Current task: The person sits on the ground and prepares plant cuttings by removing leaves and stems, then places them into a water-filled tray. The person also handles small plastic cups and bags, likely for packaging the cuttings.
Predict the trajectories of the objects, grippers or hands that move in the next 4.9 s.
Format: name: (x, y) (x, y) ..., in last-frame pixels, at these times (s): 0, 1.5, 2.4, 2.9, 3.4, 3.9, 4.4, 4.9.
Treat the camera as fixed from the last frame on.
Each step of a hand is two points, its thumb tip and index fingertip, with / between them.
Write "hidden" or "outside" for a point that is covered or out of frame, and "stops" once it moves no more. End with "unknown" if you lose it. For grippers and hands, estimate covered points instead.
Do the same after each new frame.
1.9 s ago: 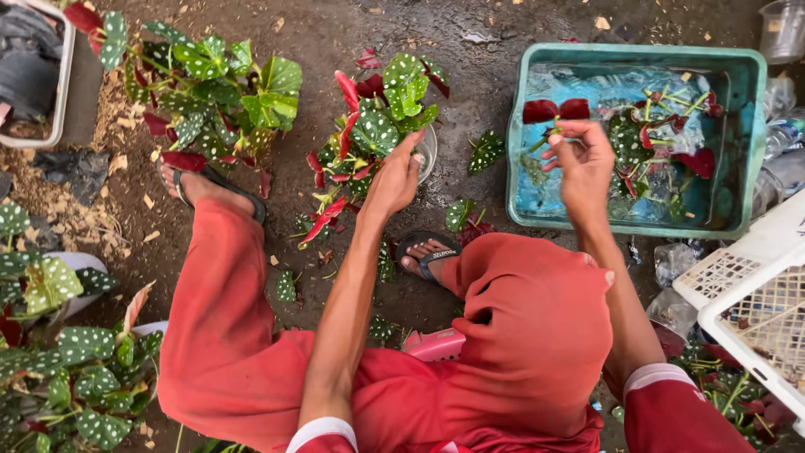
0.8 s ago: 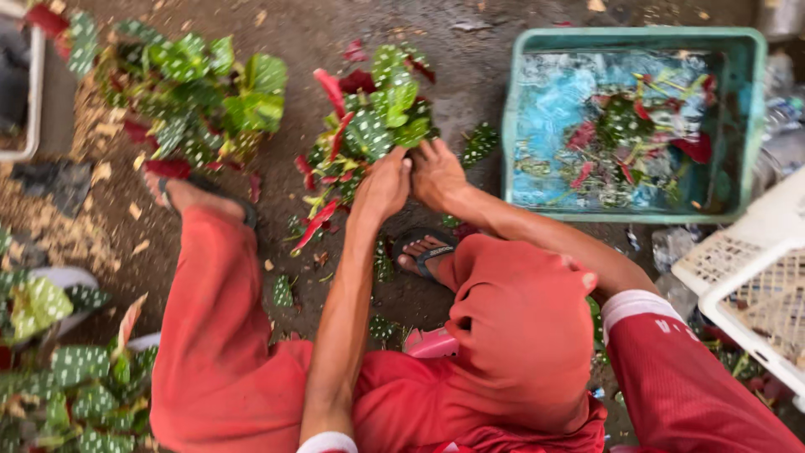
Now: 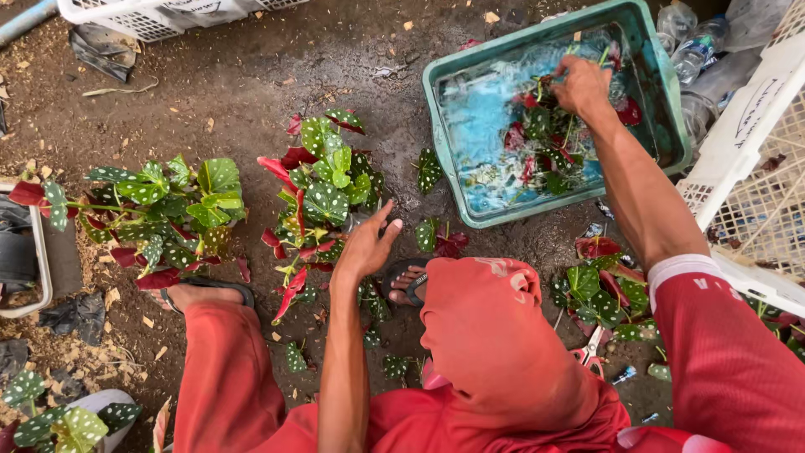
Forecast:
begonia cutting with green spotted leaf: (562, 91) (329, 157) hidden hidden hidden hidden hidden hidden
begonia cutting with long red leaf: (293, 284) (293, 284) (293, 284) (293, 284) (337, 258) (345, 242) (361, 187) (375, 212)
left hand: (399, 224)/(388, 202) (318, 185)/(351, 187) (211, 217)/(218, 200) (256, 241)/(265, 230) (295, 240)/(314, 234) (292, 248)/(333, 234) (301, 201)/(319, 205) (299, 248)/(319, 245)
right hand: (556, 83)/(561, 73) (374, 219)/(357, 213) (363, 236)/(359, 210) (376, 208)/(380, 213) (378, 190)/(389, 176) (382, 199)/(390, 186) (398, 176)/(407, 167) (390, 246)/(387, 217)

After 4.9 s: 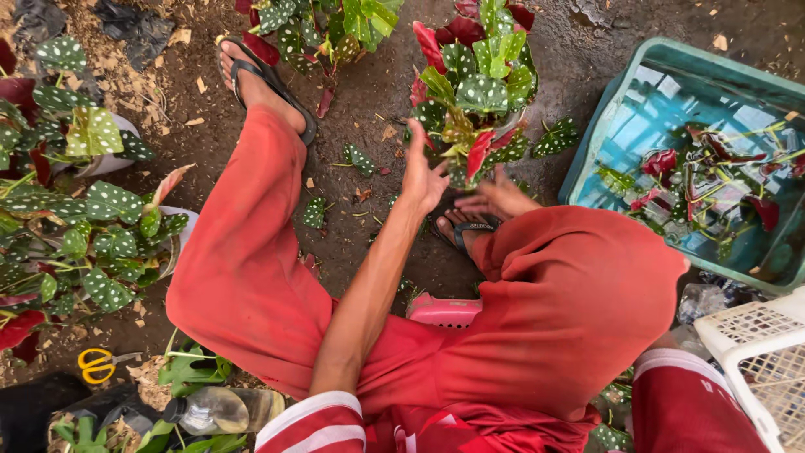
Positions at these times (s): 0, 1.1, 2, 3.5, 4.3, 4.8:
white pot of spotted begonia cuttings: (478, 82) (491, 76) (497, 102) (478, 95) outside (112, 41)
begonia cutting with long red leaf: (478, 145) (529, 78) (551, 104) (584, 129) outside outside
left hand: (408, 126)/(409, 138) (469, 113)/(471, 115) (524, 180)/(533, 171) (455, 128)/(442, 114) (70, 55)/(103, 53) (112, 70)/(132, 65)
right hand: (472, 184)/(481, 157) (487, 172)/(483, 161) (517, 165)/(536, 135) (501, 163)/(521, 142) (461, 197)/(458, 188) (451, 201)/(448, 198)

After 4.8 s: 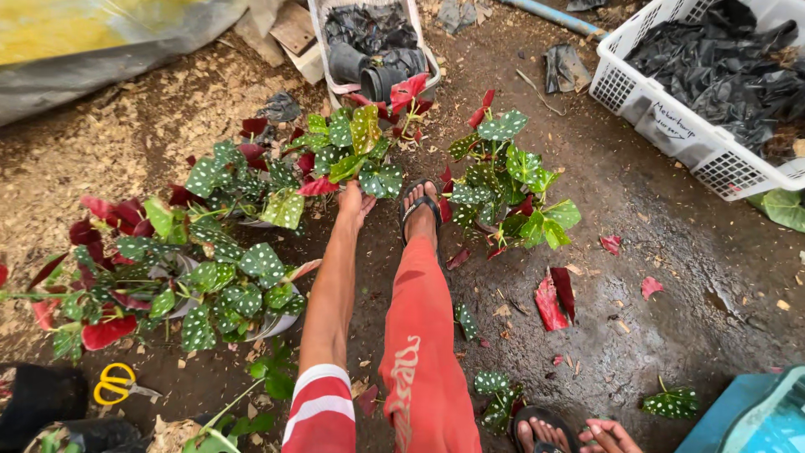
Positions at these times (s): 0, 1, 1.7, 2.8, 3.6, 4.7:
white pot of spotted begonia cuttings: (352, 151) (376, 146) stops
left hand: (356, 178)/(368, 179) (422, 193)/(418, 195) outside (790, 436)/(772, 398) outside outside
right hand: (582, 413)/(575, 405) outside outside outside outside outside

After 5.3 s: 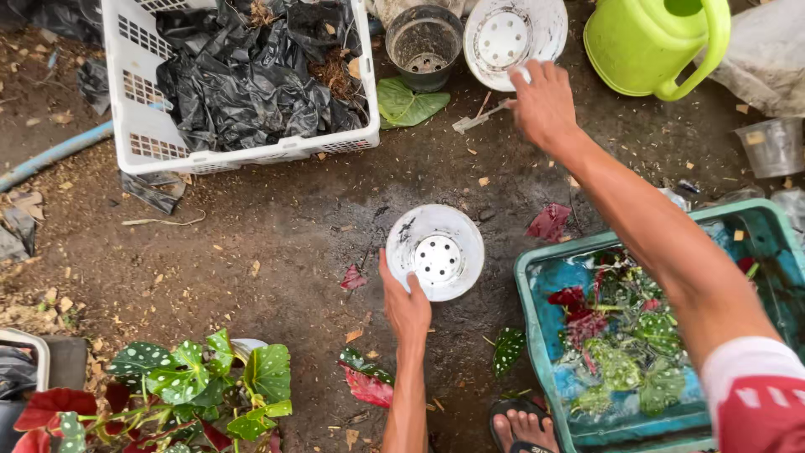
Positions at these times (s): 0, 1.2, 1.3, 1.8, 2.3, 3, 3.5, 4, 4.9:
white plastic pot with drainage holes: (434, 252) (337, 345) (341, 343) (376, 322) stops
white plastic pot with drainage holes: (514, 38) (443, 321) (457, 344) (511, 318) stops
left hand: (409, 277)/(379, 254) (300, 383)/(285, 362) (308, 391)/(291, 372) (464, 355)/(409, 359) outside outside (800, 387)/(772, 349) outside/(795, 373) outside
right hand: (512, 102)/(512, 79) (507, 394)/(485, 378) (516, 421)/(495, 405) outside outside outside unknown

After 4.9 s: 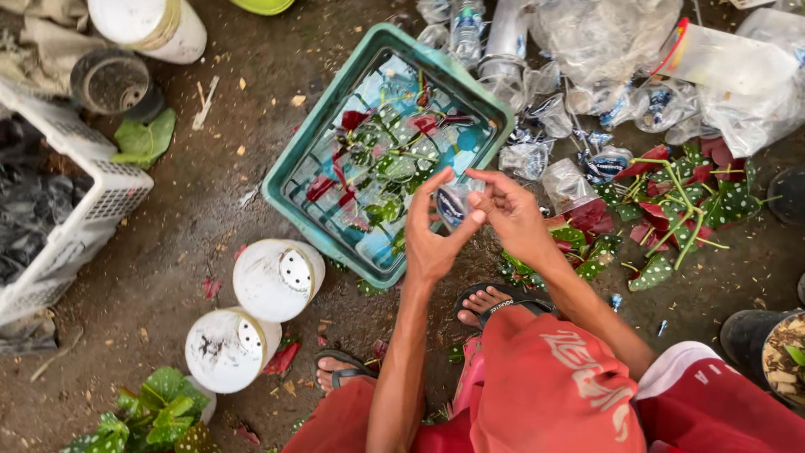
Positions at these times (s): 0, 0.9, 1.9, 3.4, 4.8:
small clear plastic cup: (458, 204) (517, 227) (506, 231) (507, 236) (539, 256)
blue printed cup lid film: (452, 205) (517, 226) (528, 230) (510, 215) (537, 219)
left hand: (478, 221)/(445, 172) (504, 222)/(496, 205) (511, 244)/(501, 250) (503, 236)/(478, 235) (529, 252)/(527, 271)
right hand: (478, 199)/(470, 179) (560, 201)/(527, 216) (515, 230)/(522, 220) (522, 217)/(524, 216) (554, 211)/(556, 217)

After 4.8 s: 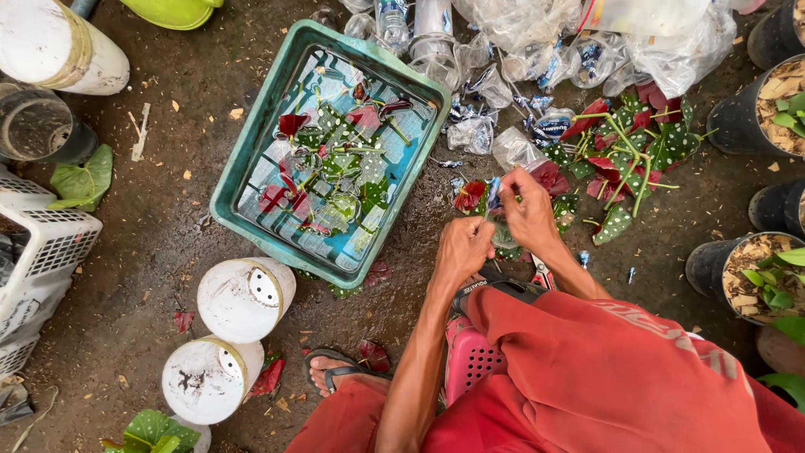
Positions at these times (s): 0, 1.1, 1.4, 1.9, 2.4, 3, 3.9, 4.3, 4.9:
small clear plastic cup: (499, 229) (483, 222) (478, 201) (498, 235) (460, 204) (445, 223) (395, 140) (403, 140) (384, 189)
blue printed cup lid film: (494, 193) (480, 196) (524, 171) hidden hidden hidden hidden hidden hidden
left hand: (489, 227)/(490, 246) (469, 216)/(460, 227) (471, 213)/(462, 226) (478, 224)/(472, 231) (450, 208)/(436, 218) (433, 214)/(424, 217) (385, 228)/(362, 215) (396, 215)/(367, 193) (419, 193)/(396, 171)
right hand: (509, 182)/(512, 188) (491, 196)/(492, 192) (531, 160)/(536, 162) (499, 171)/(500, 173) (500, 201)/(517, 194) (458, 216)/(469, 208) (394, 149)/(394, 144) (411, 139)/(419, 126) (392, 177)/(401, 163)

